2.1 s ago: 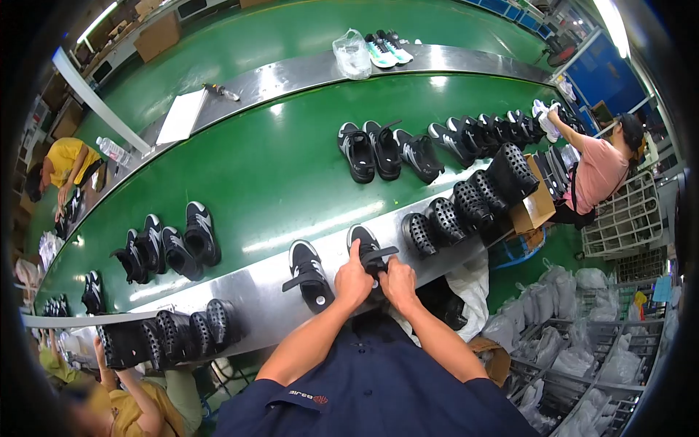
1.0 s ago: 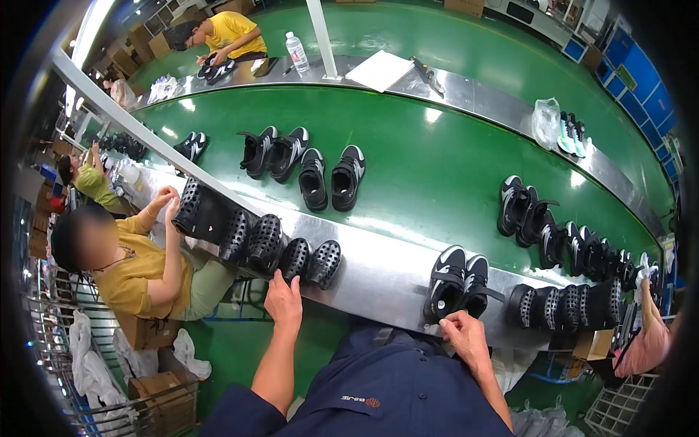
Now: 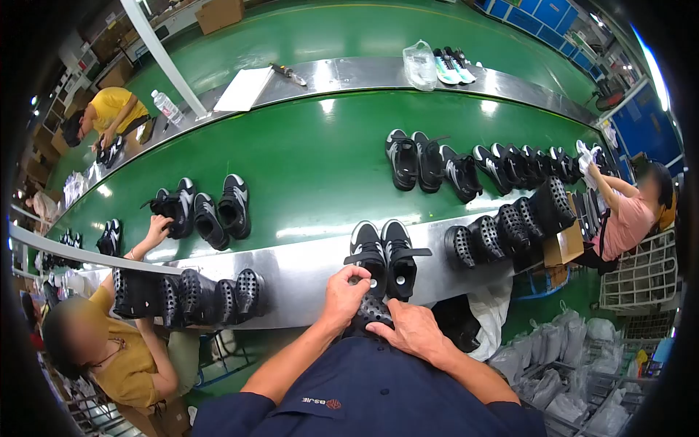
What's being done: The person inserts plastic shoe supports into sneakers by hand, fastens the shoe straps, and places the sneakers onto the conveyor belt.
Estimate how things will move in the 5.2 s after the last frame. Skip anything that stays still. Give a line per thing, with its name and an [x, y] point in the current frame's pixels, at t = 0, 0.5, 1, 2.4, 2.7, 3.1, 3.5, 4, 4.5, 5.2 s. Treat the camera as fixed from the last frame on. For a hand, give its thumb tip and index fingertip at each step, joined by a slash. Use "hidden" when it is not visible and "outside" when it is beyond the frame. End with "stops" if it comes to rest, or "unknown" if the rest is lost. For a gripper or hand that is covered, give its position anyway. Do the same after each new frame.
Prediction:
black and grey strap sneaker: [367, 256] [369, 247] [349, 261] [340, 269] [322, 273] [263, 193] [237, 204] stops
black and grey strap sneaker: [399, 259] [399, 259] [399, 259] [404, 258] [358, 267] [295, 195] [270, 194] stops
black and grey strap sneaker: [401, 160] [401, 160] [401, 160] [401, 160] [401, 160] [401, 160] [401, 160] [401, 160] [369, 200] [357, 249]
black and grey strap sneaker: [428, 162] [428, 162] [428, 162] [428, 162] [428, 162] [428, 162] [428, 162] [428, 162] [396, 195] [397, 258]
black and grey strap sneaker: [461, 174] [461, 174] [461, 174] [461, 174] [461, 174] [461, 174] [441, 174] [458, 162] [447, 171] [447, 171]
black perforated plastic shoe support: [372, 312] [378, 273] hidden hidden hidden hidden hidden hidden hidden hidden
left hand: [369, 280]/[368, 277] [372, 269]/[370, 266] [353, 278]/[346, 254] [362, 317]/[361, 292] [369, 317]/[366, 295] [295, 228]/[293, 215] [306, 250]/[304, 239] [321, 278]/[319, 270] [337, 244]/[330, 225] [393, 256]/[387, 245]
right hand: [373, 325]/[393, 312] [376, 279]/[388, 275] [370, 285]/[381, 264] [425, 271]/[438, 258] [376, 289]/[380, 273] [433, 254]/[436, 244] [453, 202]/[459, 190] [449, 178]/[456, 158] [376, 233]/[385, 227] [487, 252]/[506, 254]

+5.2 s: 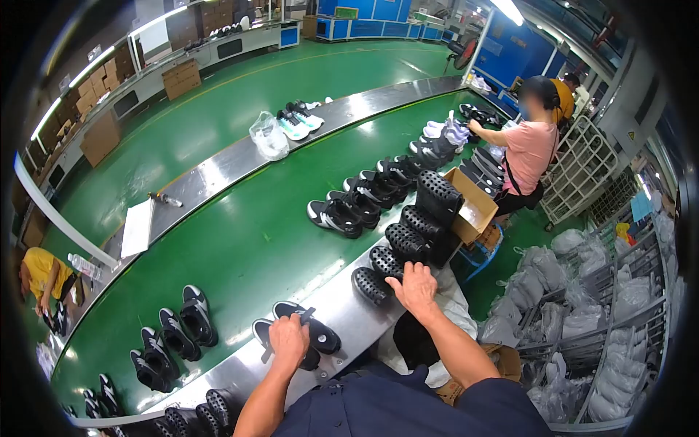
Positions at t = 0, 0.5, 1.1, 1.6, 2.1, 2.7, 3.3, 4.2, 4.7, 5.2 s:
black and grey strap sneaker: [312, 328] [311, 320] [326, 317] [323, 313] [316, 325] stops
black perforated plastic shoe support: [388, 263] [335, 347] hidden hidden hidden hidden hidden hidden hidden hidden
black perforated plastic shoe support: [208, 422] [208, 422] [208, 422] [208, 422] [208, 422] [204, 413] [307, 380] [293, 348] hidden hidden
left hand: [307, 328]/[297, 323] [303, 329]/[299, 318] [329, 338]/[308, 304] [304, 364]/[281, 357] [237, 410]/[228, 408] [223, 434]/[208, 435] [285, 360]/[282, 357] [280, 349]/[282, 348] [285, 361]/[275, 346] [279, 370]/[276, 368]
right hand: [389, 279]/[408, 270] [348, 353]/[367, 350] [346, 329]/[350, 310] [334, 321]/[338, 314] [333, 356]/[341, 348] [270, 390]/[272, 379] [302, 397]/[316, 377] [294, 359]/[294, 357] [300, 356]/[302, 344] [298, 357]/[300, 348]

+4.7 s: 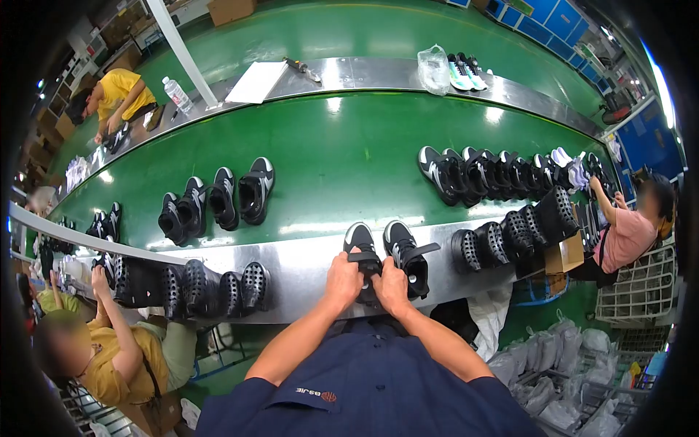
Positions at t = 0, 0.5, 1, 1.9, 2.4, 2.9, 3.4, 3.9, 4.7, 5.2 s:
black and grey strap sneaker: [363, 258] [358, 261] [353, 262] [347, 287] [344, 294] [349, 306] [339, 266] stops
left hand: [359, 274]/[360, 255] [352, 280]/[351, 277] [355, 290]/[355, 288] [317, 287]/[324, 261] [315, 290]/[336, 269] [318, 297]/[343, 278] [322, 292]/[311, 281] [322, 282]/[321, 276] [398, 275]/[389, 266] [393, 272]/[386, 267]
right hand: [375, 277]/[384, 268] [373, 278]/[380, 270] [366, 283]/[376, 277] [353, 313]/[351, 291] [357, 302]/[362, 300] [346, 298]/[354, 295] [354, 284]/[364, 275] [340, 279]/[346, 290] [414, 274]/[422, 260] [406, 270]/[417, 253]

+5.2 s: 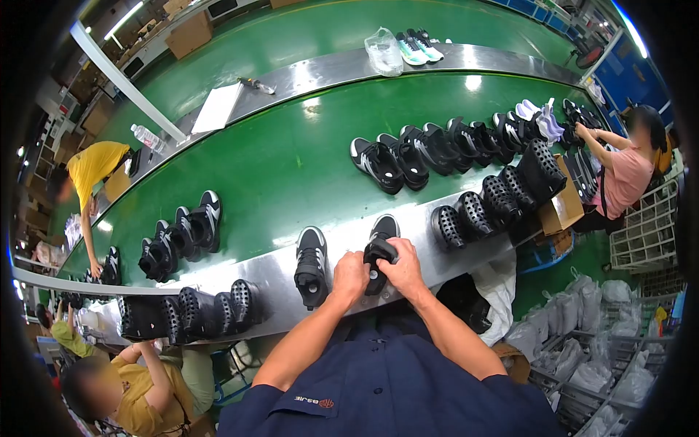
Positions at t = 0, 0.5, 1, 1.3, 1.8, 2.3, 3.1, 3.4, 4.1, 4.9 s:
black and grey strap sneaker: [311, 267] [311, 267] [311, 267] [311, 267] [311, 267] [311, 267] [311, 267] [311, 267] [310, 263] [234, 232]
black and grey strap sneaker: [380, 252] [379, 252] [383, 247] [374, 246] [366, 255] [367, 255] [366, 255] [370, 259] [356, 260] [252, 214]
left hand: [368, 265]/[361, 262] [364, 265]/[359, 258] [375, 270]/[378, 264] [376, 277]/[372, 274] [368, 266]/[364, 274] [363, 269]/[364, 277] [365, 269]/[366, 277] [374, 279]/[368, 278] [323, 310]/[330, 297] [328, 209]/[324, 188]
right hand: [378, 261]/[387, 242] [387, 266]/[379, 256] [387, 276]/[395, 272] [379, 276]/[384, 281] [394, 264]/[392, 270] [362, 250]/[367, 258] [380, 268]/[384, 274] [392, 271]/[395, 273] [369, 277]/[374, 269] [440, 279]/[440, 273]

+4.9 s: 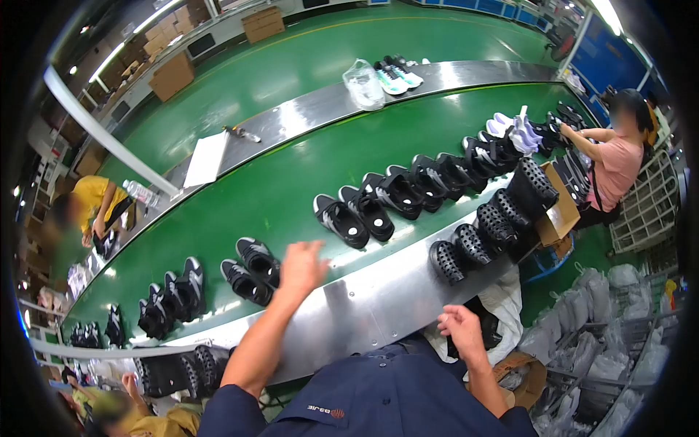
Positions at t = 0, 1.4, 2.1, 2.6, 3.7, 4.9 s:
black and grey strap sneaker: [341, 221] [341, 221] [341, 221] [341, 221] [341, 221] [343, 292]
black and grey strap sneaker: [367, 212] [373, 290] [383, 290] [383, 288] [382, 282] [382, 282]
black perforated plastic shoe support: [473, 244] [394, 317] hidden hidden hidden hidden
black perforated plastic shoe support: [240, 366] [240, 366] [240, 366] [240, 366] [234, 370] [368, 316]
left hand: [327, 263]/[321, 243] [371, 301]/[367, 299] [389, 315]/[372, 269] [378, 309]/[367, 278] [245, 384]/[231, 386] [352, 307]/[351, 303]
right hand: [443, 317]/[443, 309] [400, 327]/[417, 326] [398, 312]/[402, 290] [398, 305]/[401, 299] [348, 352]/[357, 340] [374, 327]/[387, 321]

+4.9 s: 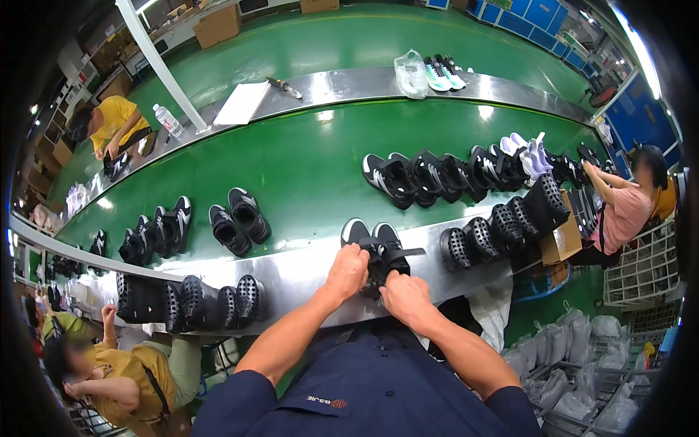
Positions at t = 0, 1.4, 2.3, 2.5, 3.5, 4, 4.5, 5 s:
black and grey strap sneaker: [359, 246] [347, 257] [289, 210] [279, 208] [274, 219] stops
black and grey strap sneaker: [391, 250] [391, 250] [320, 203] [313, 186] [301, 198] stops
black and grey strap sneaker: [388, 180] [388, 180] [388, 180] [388, 180] [363, 250] [356, 267] stops
black and grey strap sneaker: [411, 179] [411, 179] [411, 179] [411, 179] [411, 179] [391, 263] [389, 253] [404, 247]
black perforated plastic shoe support: [482, 239] [482, 239] [482, 239] [482, 239] [481, 240] [406, 284] [403, 278] hidden
left hand: [363, 265]/[363, 260] [356, 277]/[360, 262] [329, 234]/[317, 228] [346, 216]/[339, 195] [385, 277]/[381, 255] [390, 262]/[383, 257] [389, 261]/[382, 251] [399, 274]/[390, 236]
right hand: [381, 289]/[395, 286] [363, 275]/[368, 267] [430, 307]/[430, 302] [461, 327]/[461, 323] [483, 257]/[503, 249] [417, 291]/[431, 297] [407, 291]/[420, 292] [411, 271]/[425, 253]

